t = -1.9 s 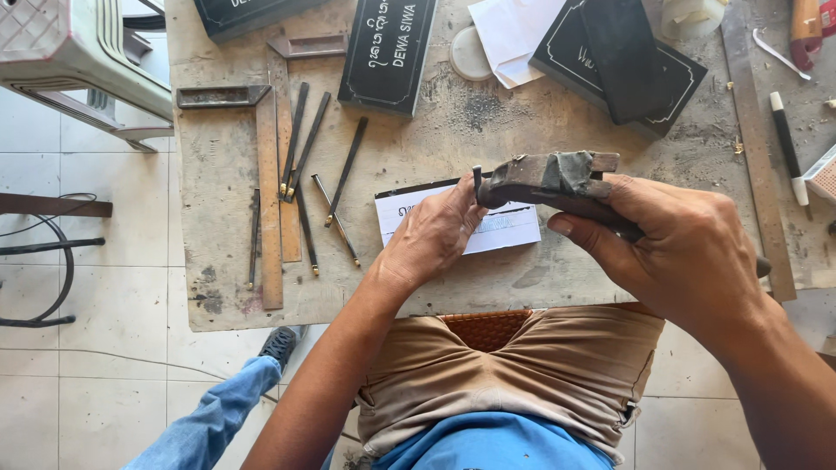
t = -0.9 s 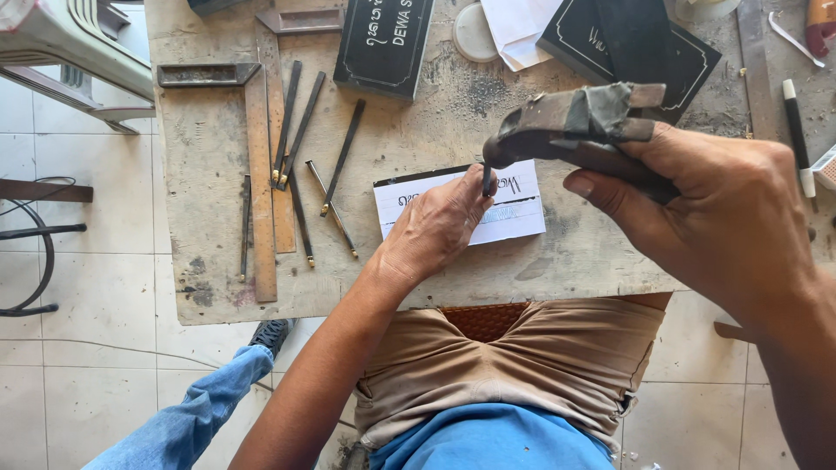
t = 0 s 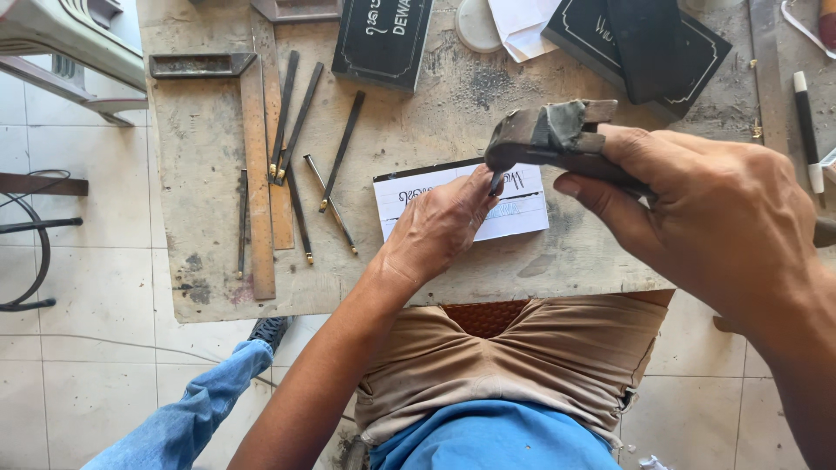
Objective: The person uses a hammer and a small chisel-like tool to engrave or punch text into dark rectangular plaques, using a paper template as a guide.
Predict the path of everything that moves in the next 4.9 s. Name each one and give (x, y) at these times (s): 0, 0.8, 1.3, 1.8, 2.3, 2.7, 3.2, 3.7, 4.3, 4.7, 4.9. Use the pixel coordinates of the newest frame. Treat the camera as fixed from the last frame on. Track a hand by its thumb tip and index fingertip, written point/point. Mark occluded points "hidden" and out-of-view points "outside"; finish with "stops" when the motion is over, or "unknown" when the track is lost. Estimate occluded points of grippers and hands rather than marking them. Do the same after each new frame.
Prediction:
claw hammer: (601, 154) (611, 141) (602, 152) (609, 148) (651, 140) (690, 156) (654, 206) (653, 223) stops
small dark chisel: (496, 180) (490, 180) (498, 184) (496, 179) (507, 174) (472, 143) (286, 207) (305, 230) (322, 220) (322, 203) (324, 198)
left hand: (493, 196)/(493, 184) (494, 194)/(491, 189) (498, 195)/(495, 191) (496, 197)/(498, 191) (499, 196)/(503, 195) (484, 177)/(486, 172) (308, 206)/(315, 200) (324, 226)/(325, 220) (350, 233)/(340, 235) (352, 244)/(344, 239) (350, 243)/(346, 239)
right hand: (572, 183)/(585, 134) (580, 175)/(607, 155) (577, 189)/(599, 148) (586, 181)/(612, 153) (614, 176)/(633, 140) (650, 186)/(665, 149) (633, 228)/(652, 207) (492, 244)/(520, 172) (458, 277)/(464, 257) (393, 252)/(393, 254) (394, 254)/(398, 258)

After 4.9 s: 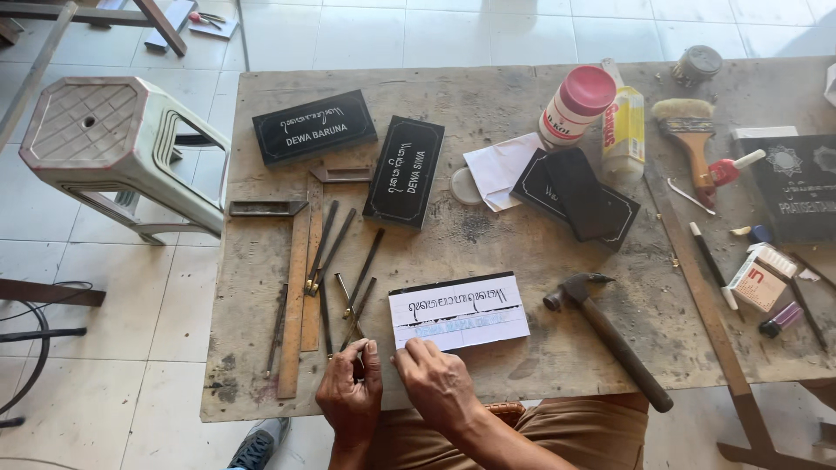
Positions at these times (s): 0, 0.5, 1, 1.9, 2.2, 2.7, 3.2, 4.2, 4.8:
left hand: (369, 347)/(365, 344) (384, 337)/(378, 329) (401, 310)/(388, 297) (387, 304)/(386, 307) (386, 300)/(385, 304) (369, 303)/(375, 305) (401, 345)/(395, 332) (400, 363)/(396, 364) (378, 330)/(378, 329)
right hand: (402, 358)/(405, 362) (418, 336)/(424, 335) (507, 291)/(506, 278) (509, 292)/(510, 284) (507, 294)/(508, 286) (447, 300)/(442, 296) (406, 296)/(389, 300) (422, 338)/(419, 331) (403, 353)/(404, 346)

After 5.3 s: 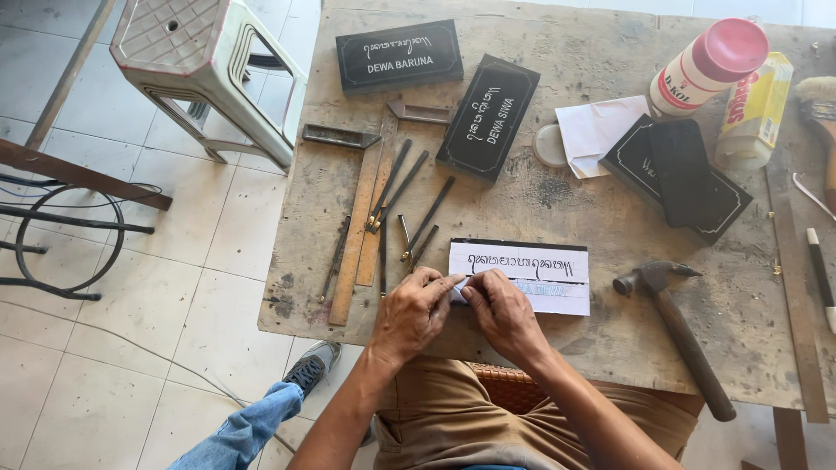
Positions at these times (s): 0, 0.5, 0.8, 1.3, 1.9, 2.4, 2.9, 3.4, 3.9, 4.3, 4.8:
crumpled white paper scrap: hidden (474, 278) (491, 291) (484, 287) hidden hidden (536, 117) (673, 18) stops
left hand: (446, 293)/(458, 282) (455, 278)/(466, 260) (469, 281)/(470, 277) (458, 286)/(471, 255) (480, 291)/(483, 279) (498, 281)/(494, 252) (509, 268)/(510, 240) (515, 284)/(511, 252) (514, 283)/(509, 252) (531, 311)/(512, 250) (532, 312)/(511, 251)
right hand: (467, 290)/(470, 290) (483, 276)/(483, 275) (473, 305)/(482, 287) (479, 298)/(486, 305) (585, 277)/(587, 267) (528, 312)/(539, 260) (585, 271)/(591, 246) (581, 261)/(582, 255) (577, 263)/(583, 260) (575, 265)/(577, 248) (577, 272)/(585, 271)

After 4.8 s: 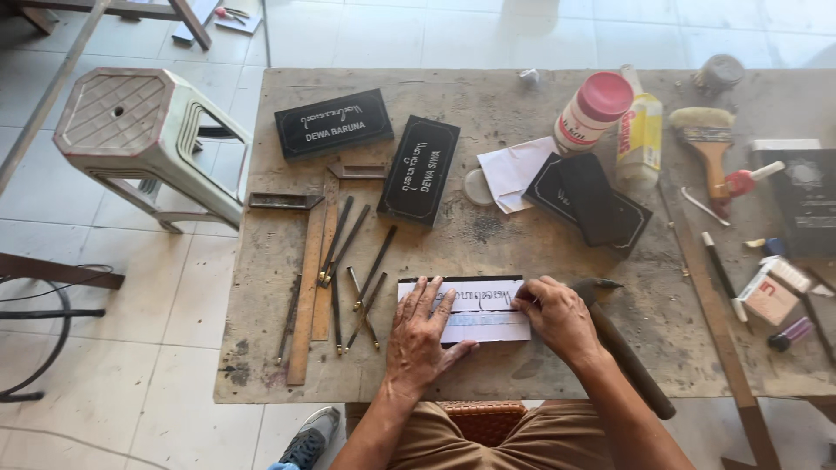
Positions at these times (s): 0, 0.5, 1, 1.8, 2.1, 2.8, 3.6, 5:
torn white paper strip: hidden hidden hidden hidden hidden hidden (495, 320) (468, 311)
left hand: (479, 343)/(452, 288) (462, 338)/(439, 297) (519, 341)/(514, 312) (516, 300)/(514, 310) (529, 312)/(517, 320) (498, 315)/(492, 316) (456, 350)/(455, 320) (426, 313)/(431, 299)
right hand: (515, 299)/(522, 297) (520, 287)/(521, 284) (541, 304)/(538, 296) (550, 325)/(549, 320) (553, 323)/(552, 319) (525, 318)/(528, 319) (516, 329)/(516, 321) (468, 307)/(469, 313)

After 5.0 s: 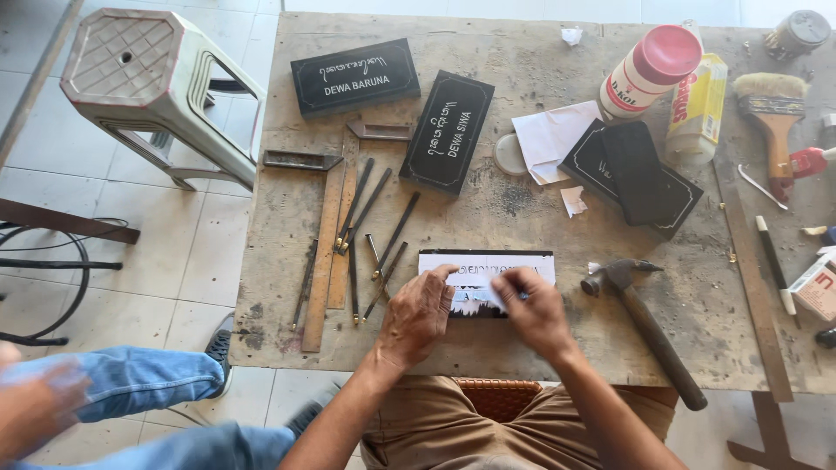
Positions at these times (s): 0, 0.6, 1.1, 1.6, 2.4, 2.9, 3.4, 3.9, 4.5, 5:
dark plaque with white paper template: (486, 283) (486, 267) (484, 263) (492, 276) (493, 280) (494, 280) (493, 281) (496, 279) (481, 279) (490, 279)
black plaque and phone stack: (631, 176) (631, 176) (631, 176) (631, 176) (631, 176) (631, 176) (631, 176) (627, 160) (649, 197) (755, 230)
torn white paper strip: (503, 287) (624, 181) (584, 163) (584, 163) (584, 163) hidden hidden hidden hidden hidden
torn white paper strip: hidden hidden hidden (541, 226) (739, 169) stops
left hand: (453, 286)/(459, 271) (479, 302)/(475, 271) (480, 293)/(475, 272) (485, 312)/(485, 239) (462, 316)/(413, 250) (428, 250)/(417, 261) (423, 254)/(423, 261) (432, 266)/(426, 264) (422, 262)/(410, 242) (421, 261)/(410, 271)
right hand: (496, 281)/(497, 288) (644, 185)/(648, 186) (556, 254)/(548, 251) (558, 228)/(544, 226) (463, 266)/(452, 251) (441, 252)/(442, 245) (458, 240)/(460, 229) (597, 192)/(640, 114) (631, 228)/(671, 175) (728, 238)/(795, 209)

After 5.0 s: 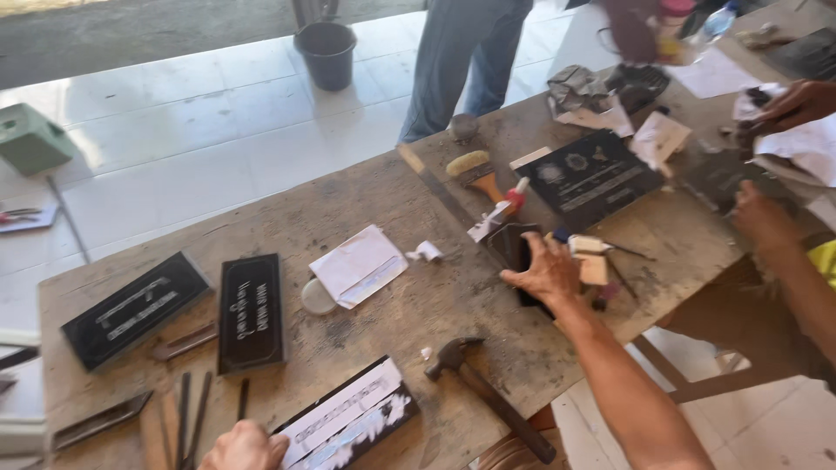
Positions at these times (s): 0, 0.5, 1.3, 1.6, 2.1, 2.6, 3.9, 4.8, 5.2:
dark plaque with white paper template: (345, 420) (348, 422) (346, 415) (343, 417) (337, 420) (344, 415) (340, 415) (355, 401) (351, 406)
black plaque and phone stack: (520, 258) (536, 267) stops
left hand: (276, 442)/(272, 459) (255, 454)/(258, 457) outside outside outside outside outside/(285, 463) (314, 462)/(296, 459) (315, 464)/(296, 456)
right hand: (504, 276)/(527, 236) (405, 338)/(404, 315) (280, 434)/(285, 435) (295, 410)/(283, 418) (287, 423)/(281, 430) (301, 418)/(291, 422) (274, 430)/(278, 427) (282, 430)/(270, 420) (301, 433)/(275, 417)

